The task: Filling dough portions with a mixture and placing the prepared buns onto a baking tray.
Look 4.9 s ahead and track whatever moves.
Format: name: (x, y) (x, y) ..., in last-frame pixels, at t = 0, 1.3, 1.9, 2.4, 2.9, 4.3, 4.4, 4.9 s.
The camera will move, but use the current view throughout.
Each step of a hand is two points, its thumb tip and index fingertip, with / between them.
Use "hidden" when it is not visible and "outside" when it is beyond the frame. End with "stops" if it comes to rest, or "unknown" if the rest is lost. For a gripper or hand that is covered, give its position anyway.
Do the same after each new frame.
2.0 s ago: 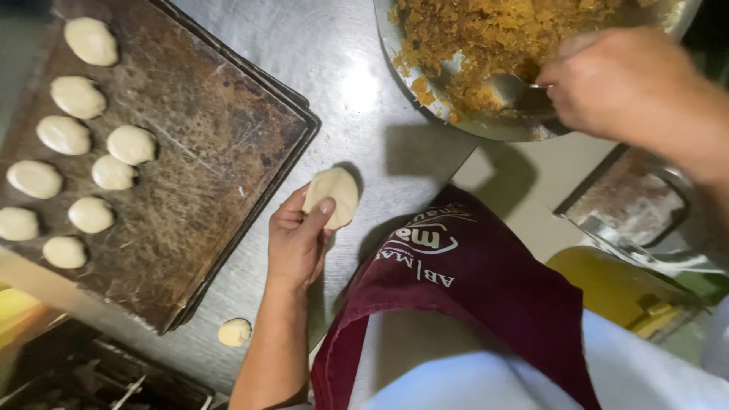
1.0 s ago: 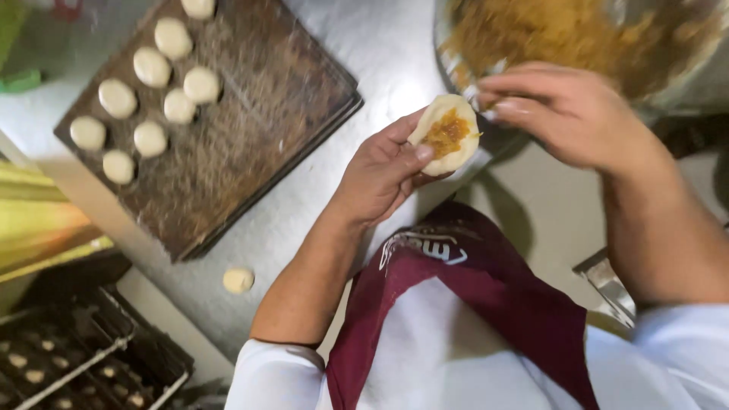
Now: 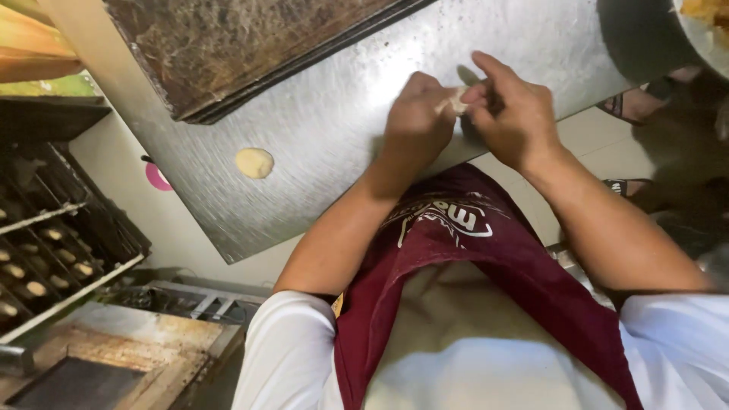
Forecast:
metal spoon: hidden hidden hidden hidden hidden (672, 63) (671, 65) outside
round dough portion: (458, 101) outside outside stops
round dough portion: (254, 163) (254, 163) (254, 163) (404, 111) (388, 113) (433, 74) (487, 61) outside
left hand: (456, 100)/(446, 102) outside (106, 55)/(86, 37) (321, 155)/(308, 139) (425, 155)/(421, 117) (443, 57)/(438, 62) (501, 46)/(489, 43) outside
right hand: (473, 106)/(476, 57) outside (275, 51)/(263, 34) (418, 128)/(414, 105) (360, 75)/(347, 76) outside outside outside

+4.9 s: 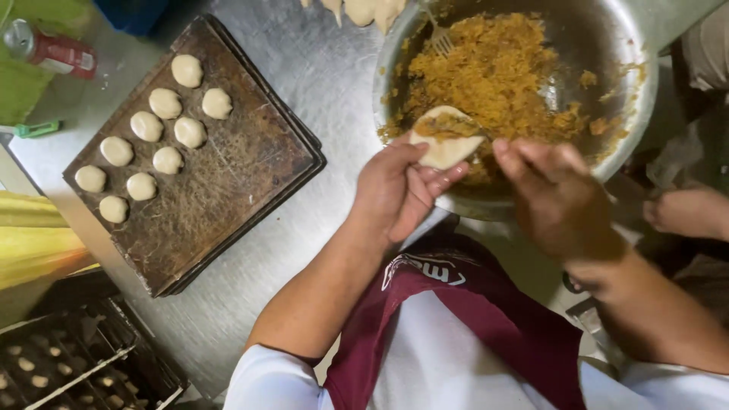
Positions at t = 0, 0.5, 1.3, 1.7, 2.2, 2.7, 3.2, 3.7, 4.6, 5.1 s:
metal spoon: (484, 137) (434, 150) (463, 160) (478, 165) stops
round dough portion: (445, 137) (388, 205) (317, 234) (333, 223) (339, 224) (133, 227) (136, 251) stops
left hand: (426, 151)/(439, 132) (373, 223)/(388, 178) (314, 244)/(313, 230) (342, 230)/(335, 212) (306, 248)/(268, 212) (210, 286)/(194, 276) (208, 294)/(201, 283) (261, 144)/(258, 124) outside outside
right hand: (506, 174)/(499, 147) (444, 189)/(433, 171) (343, 225)/(338, 220) (335, 215)/(325, 196) (347, 236)/(340, 209) (150, 233)/(122, 213) (224, 152)/(201, 126) outside outside outside

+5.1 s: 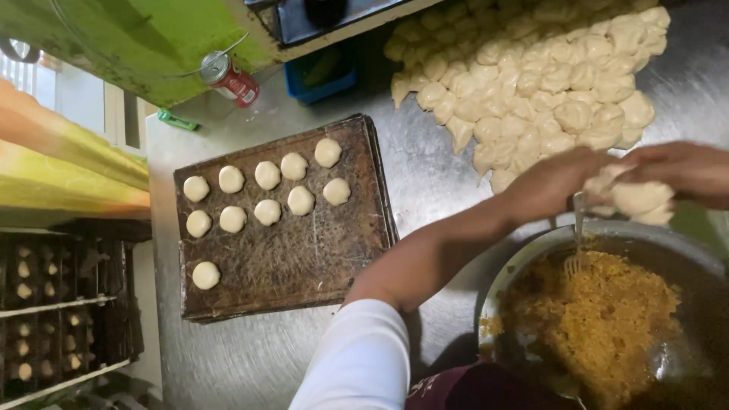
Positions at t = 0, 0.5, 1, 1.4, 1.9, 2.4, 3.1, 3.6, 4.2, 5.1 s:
soft dough lump: (632, 196) (686, 192) (296, 388) (290, 380) (307, 374) (314, 368) (303, 382) (355, 367) (377, 388) outside
oblong dough piece: hidden hidden hidden hidden (383, 372) (382, 350) (381, 331) stops
small dough piece: hidden hidden hidden hidden hidden hidden hidden (298, 376) (277, 358) (277, 358)
small dough piece: hidden hidden hidden hidden hidden hidden hidden hidden (358, 403) (305, 333)
left hand: (619, 187)/(622, 172) (639, 260)/(648, 60) (278, 390)/(286, 368) (284, 384)/(292, 358) (296, 380)/(302, 365) (305, 394)/(308, 355) (283, 406)/(283, 370) (301, 382)/(297, 373) outside/(374, 377) (313, 347)/(313, 337)
right hand: (625, 177)/(615, 178) outside/(684, 133) (331, 372)/(331, 345) (301, 387)/(287, 355) outside/(358, 392) (350, 375)/(344, 341) (303, 379)/(293, 364) (367, 358)/(367, 337) (384, 380)/(379, 363) outside

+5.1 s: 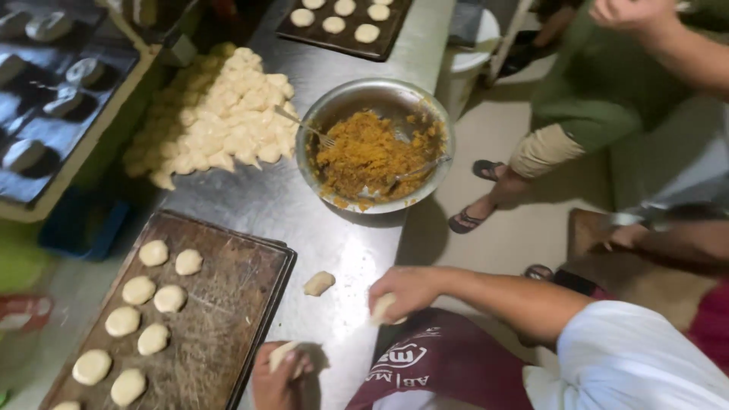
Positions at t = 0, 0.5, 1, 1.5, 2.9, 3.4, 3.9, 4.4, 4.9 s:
soft dough lump: (385, 309) (396, 326) (361, 336) (239, 402) (376, 298) (334, 258) (345, 268) (355, 278) (368, 262)
small dough piece: (284, 356) (326, 333) (253, 329) (324, 361) (332, 362) (329, 357) (299, 358) stops
left hand: (298, 352)/(291, 349) (337, 347)/(326, 316) (260, 342)/(243, 313) (324, 371)/(309, 358) (337, 355)/(325, 334) (332, 348)/(323, 339) (389, 298)/(371, 287) (385, 304)/(355, 274) (356, 270)/(353, 252)
right hand: (388, 319)/(372, 314) (400, 328)/(392, 318) (370, 349)/(353, 320) (295, 388)/(274, 371) (385, 301)/(372, 288) (349, 265)/(340, 248) (335, 254)/(325, 251) (376, 249)/(363, 241) (423, 178)/(426, 178)

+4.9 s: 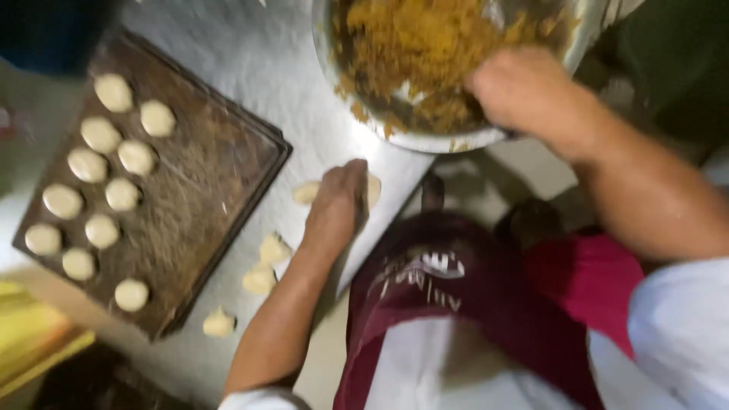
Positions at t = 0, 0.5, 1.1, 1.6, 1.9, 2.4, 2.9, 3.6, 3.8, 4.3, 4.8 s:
metal spoon: hidden (447, 2) (425, 71) (451, 29) (465, 8) (441, 18) (430, 48) (413, 90) (434, 91) (477, 76) (485, 73)
soft dough lump: (369, 190) (346, 183) (346, 183) (346, 183) (346, 183) (346, 183) (359, 187) (329, 192) (329, 188) (399, 107) (385, 112)
left hand: (356, 180)/(360, 155) (336, 159)/(333, 138) (310, 101)/(354, 100) (458, 160)/(401, 76) (435, 134)/(374, 57) (332, 140)/(316, 113) (352, 192)/(346, 183) (322, 194)/(330, 183) (317, 189)/(326, 176) (383, 122)/(385, 106) (358, 128)/(378, 103)
right hand: (492, 83)/(496, 84) (489, 37)/(449, 3) (488, 39)/(445, 50) unknown

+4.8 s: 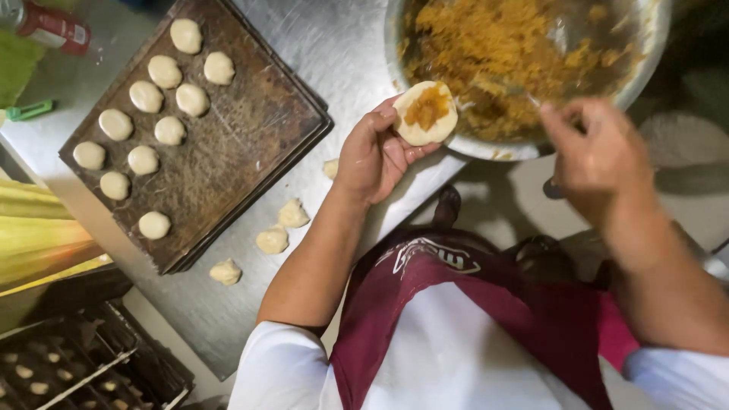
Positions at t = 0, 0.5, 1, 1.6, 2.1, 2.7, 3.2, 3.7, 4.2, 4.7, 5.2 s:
metal spoon: (526, 97) (469, 128) hidden hidden hidden hidden hidden hidden (446, 110) (503, 92) (472, 115)
soft dough lump: (425, 112) (340, 189) (364, 198) (373, 201) (378, 199) (270, 200) (186, 200) stops
oblong dough piece: (331, 169) (331, 169) (331, 169) (331, 169) (331, 169) (331, 169) (345, 172) (356, 179) (369, 188) (371, 202) (350, 213)
left hand: (396, 120)/(420, 102) (343, 197)/(347, 169) (365, 205)/(357, 189) (374, 212)/(359, 171) (341, 233)/(311, 192) (176, 305)/(167, 285) (280, 267)/(274, 251) (383, 206)/(377, 182) (357, 184)/(351, 176) (369, 209)/(364, 203) (354, 216)/(356, 204)
right hand: (543, 119)/(539, 133) (360, 185)/(358, 172) (382, 193)/(379, 187) (368, 192)/(353, 184) (380, 207)/(381, 193) (159, 212)/(167, 180) (357, 172)/(352, 165) (344, 158)/(338, 149) (473, 116)/(470, 113) (567, 123)/(563, 133) (532, 127)/(526, 139)

